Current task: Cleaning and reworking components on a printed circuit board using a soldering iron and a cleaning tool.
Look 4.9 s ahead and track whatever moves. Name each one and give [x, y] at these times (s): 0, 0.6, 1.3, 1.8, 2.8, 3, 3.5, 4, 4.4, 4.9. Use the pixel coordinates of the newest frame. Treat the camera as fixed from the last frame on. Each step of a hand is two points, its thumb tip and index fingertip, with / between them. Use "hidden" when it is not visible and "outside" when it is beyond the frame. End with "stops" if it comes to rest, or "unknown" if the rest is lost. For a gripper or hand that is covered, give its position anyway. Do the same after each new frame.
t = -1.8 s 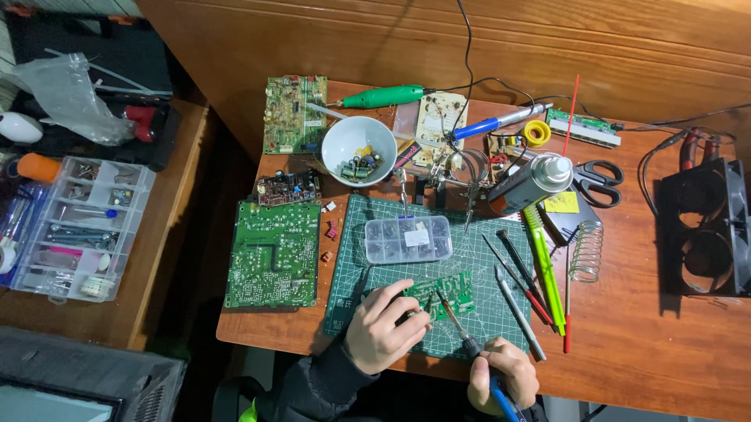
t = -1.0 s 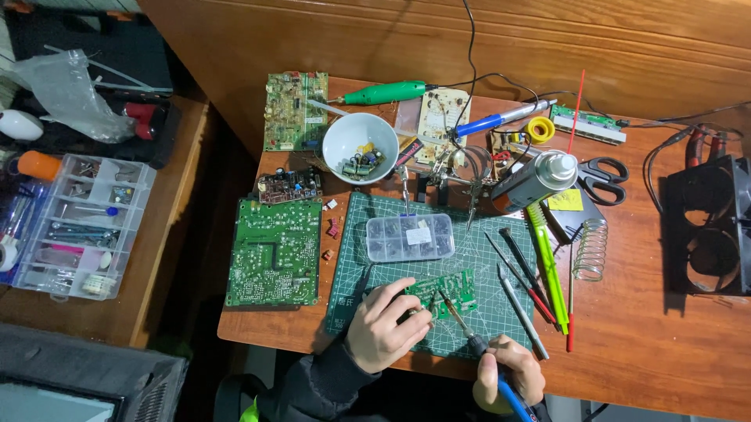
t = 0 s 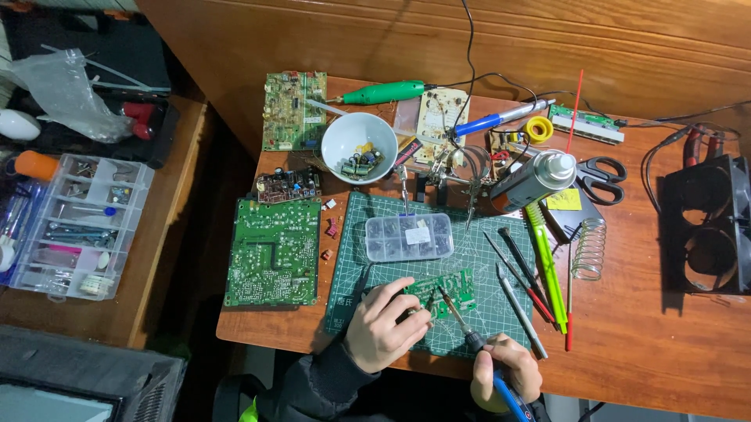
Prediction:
blue-handled soldering iron: [483, 354] [508, 363] [500, 365] [499, 363] [487, 364] stops
right hand: [483, 349]/[488, 352] [505, 348]/[512, 345] [492, 349]/[498, 345] [491, 350]/[496, 349] [478, 348]/[484, 351] stops

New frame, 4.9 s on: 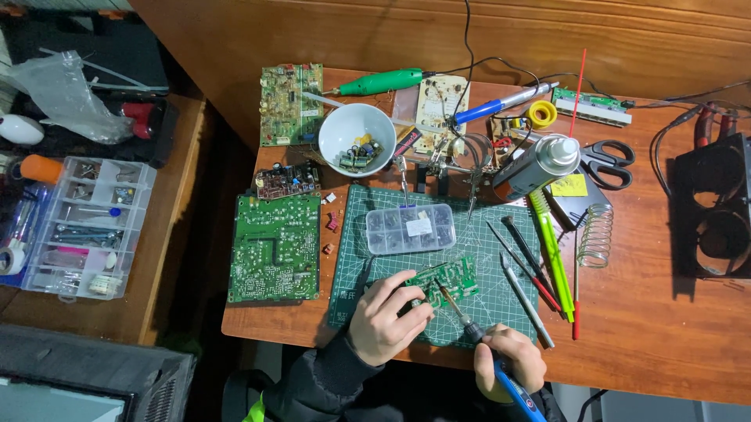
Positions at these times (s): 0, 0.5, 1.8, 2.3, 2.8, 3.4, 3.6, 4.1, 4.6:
blue-handled soldering iron: [487, 351] [493, 350] [497, 350] [499, 349] [503, 350] [500, 350] [501, 350] [496, 352] [492, 352]
left hand: [431, 306]/[426, 310] [432, 308]/[427, 310] [420, 313]/[423, 279] stops

